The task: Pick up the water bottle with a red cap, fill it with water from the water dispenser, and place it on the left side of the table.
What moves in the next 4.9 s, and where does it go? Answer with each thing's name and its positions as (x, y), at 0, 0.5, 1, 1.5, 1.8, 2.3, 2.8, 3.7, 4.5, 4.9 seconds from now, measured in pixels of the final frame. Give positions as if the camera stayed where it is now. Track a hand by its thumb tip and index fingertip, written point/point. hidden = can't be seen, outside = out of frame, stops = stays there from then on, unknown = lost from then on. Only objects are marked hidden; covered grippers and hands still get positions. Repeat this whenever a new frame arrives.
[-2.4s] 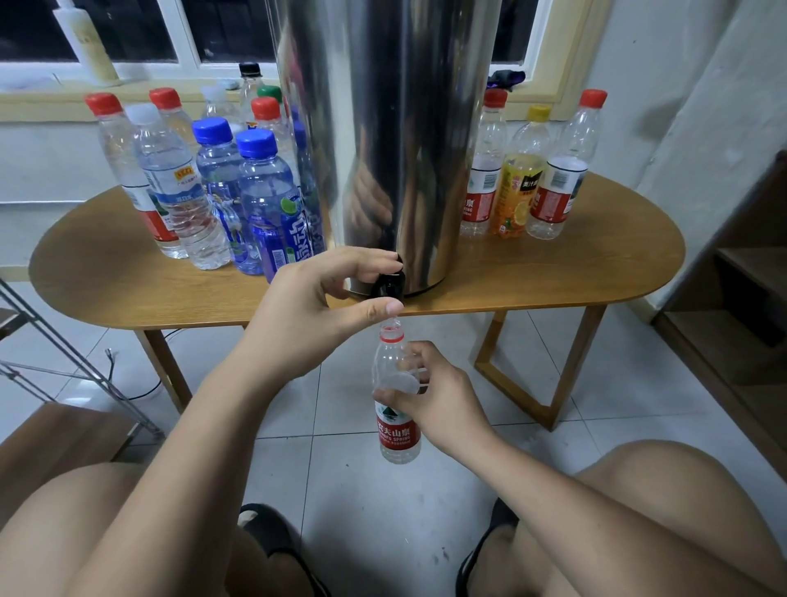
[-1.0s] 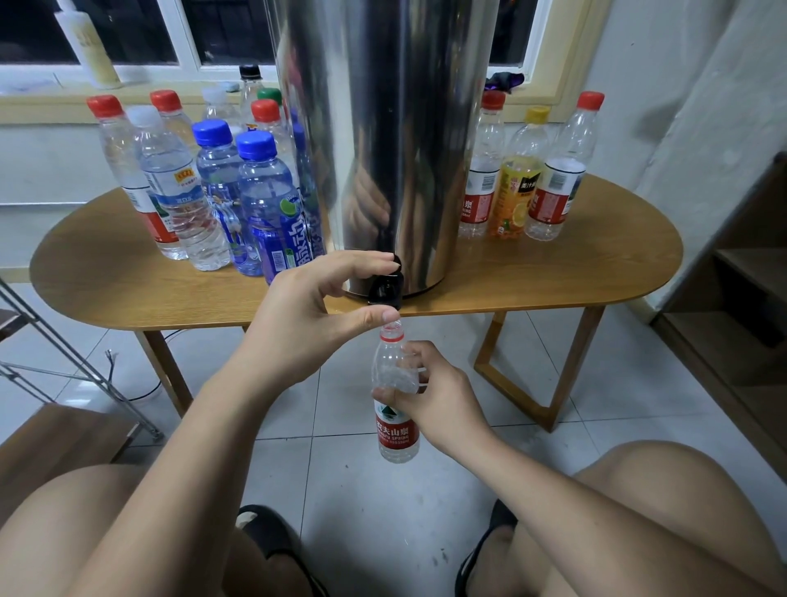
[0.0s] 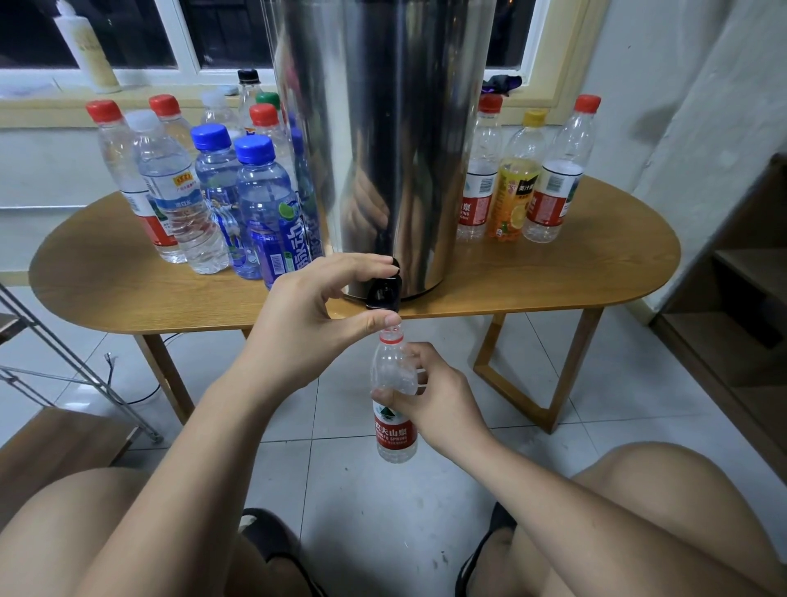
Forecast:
black dispenser tap lever: (384, 288) (383, 287) (383, 288) (383, 288) (383, 288) (384, 288) (384, 287) (390, 270) (387, 251) (387, 251)
left hand: (393, 315)/(391, 270) (393, 314)/(391, 270) (394, 314)/(391, 270) (394, 314)/(389, 271) (393, 313)/(390, 270) (391, 315)/(389, 270) (392, 315)/(390, 271) (390, 277)/(394, 255) (328, 272)/(331, 268) (310, 315)/(310, 298)
right hand: (376, 388)/(402, 348) (375, 389)/(400, 349) (376, 391)/(399, 353) (375, 391)/(399, 353) (374, 391)/(399, 355) (375, 390)/(399, 353) (374, 390)/(399, 353) (371, 388)/(398, 347) (372, 389)/(395, 353) (369, 397)/(391, 362)

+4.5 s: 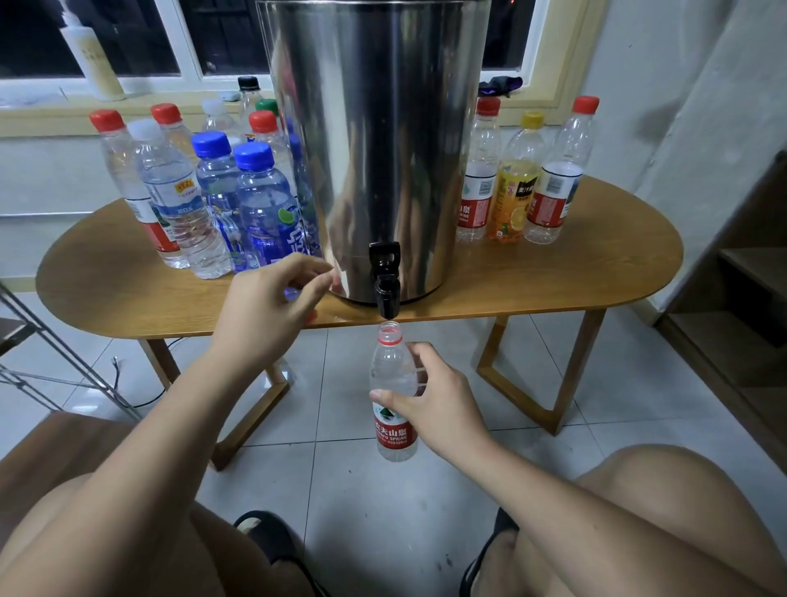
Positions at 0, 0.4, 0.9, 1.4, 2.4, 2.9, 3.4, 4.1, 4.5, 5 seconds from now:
clear water bottle with red and white label: (393, 395) (389, 401) (385, 410) (379, 420) (380, 416) (374, 422) (380, 419) (394, 394) (396, 393) (306, 309)
red bottle cap: (311, 315) (301, 313) (359, 344) (366, 352) (365, 362) (359, 357) (362, 360) (398, 326) (403, 325) (292, 218)
left hand: (328, 276)/(331, 272) (311, 319)/(311, 302) (369, 349)/(368, 334) (384, 363)/(375, 343) (376, 371)/(389, 355) (382, 367)/(377, 350) (378, 370)/(395, 332) (367, 410)/(377, 357) (400, 422)/(391, 376) (324, 338)/(305, 299)
right hand: (373, 392)/(396, 356) (370, 401)/(392, 365) (364, 408)/(386, 364) (355, 424)/(377, 378) (355, 423)/(378, 370) (353, 425)/(372, 374) (356, 423)/(376, 369) (378, 392)/(399, 340) (381, 394)/(403, 337) (378, 387)/(394, 346)

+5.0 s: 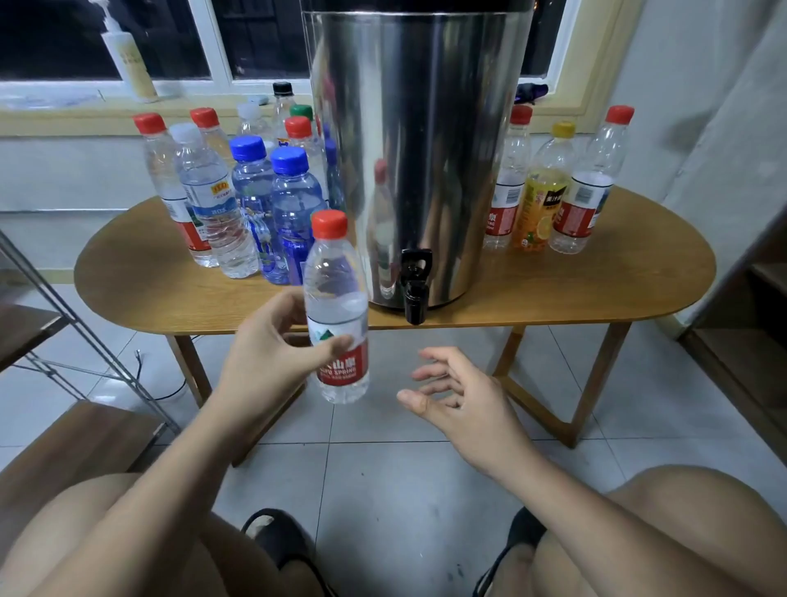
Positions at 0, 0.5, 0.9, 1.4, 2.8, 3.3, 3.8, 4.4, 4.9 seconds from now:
clear water bottle with red and white label: (337, 313) (243, 237) (217, 221) stops
red bottle cap: (330, 224) (224, 154) (184, 143) stops
clear water bottle with red and white label: (590, 185) (590, 185) (590, 185) (590, 185) (593, 185) (609, 199) (541, 282) (415, 427) (419, 453)
red bottle cap: (620, 115) (620, 115) (620, 115) (620, 115) (621, 115) (645, 120) (581, 188) (408, 340) (409, 363)
left hand: (352, 342)/(335, 303) (259, 253)/(234, 227) (232, 239)/(209, 219) (267, 277)/(209, 247) (451, 373)/(436, 354) (442, 374)/(429, 353) (426, 371)/(421, 353) (407, 350)/(407, 321) (402, 365)/(419, 342)
right hand: (403, 392)/(419, 352) (404, 403)/(409, 372) (407, 402)/(411, 377) (412, 390)/(416, 370) (565, 201)/(605, 178) (584, 215)/(618, 191) (514, 320)/(540, 275) (407, 453)/(417, 398) (403, 443)/(409, 390)

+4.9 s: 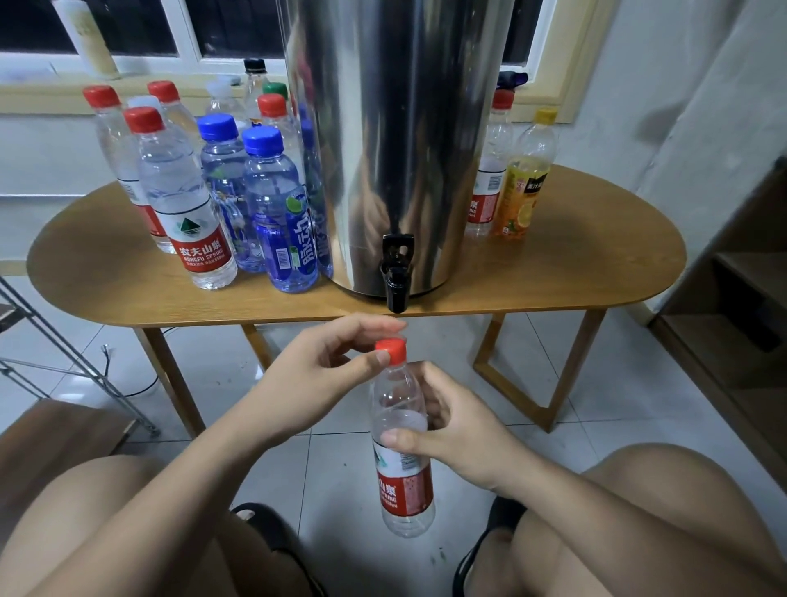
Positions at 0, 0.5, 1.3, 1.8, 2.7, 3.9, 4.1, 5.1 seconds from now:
clear water bottle with red and white label: (402, 442) (416, 440) (419, 433) (418, 427) (414, 401) (407, 394) (408, 394) (406, 400)
red bottle cap: (391, 351) (388, 361) (376, 372) (380, 372) (320, 297) hidden hidden (321, 302)
black dispenser tap lever: (397, 247) (397, 247) (397, 247) (397, 247) (397, 247) (398, 266) (396, 293) (394, 293)
left hand: (383, 353)/(401, 329) (388, 364)/(397, 348) (379, 378)/(396, 356) (396, 360)/(381, 344) (338, 304)/(323, 283) (380, 284)/(392, 277) (383, 297)/(395, 287) (403, 362)/(397, 341)
right hand: (385, 433)/(391, 378) (385, 437)/(396, 378) (387, 439)/(398, 376) (385, 432)/(399, 370) (387, 397)/(411, 346) (382, 388)/(405, 341) stops

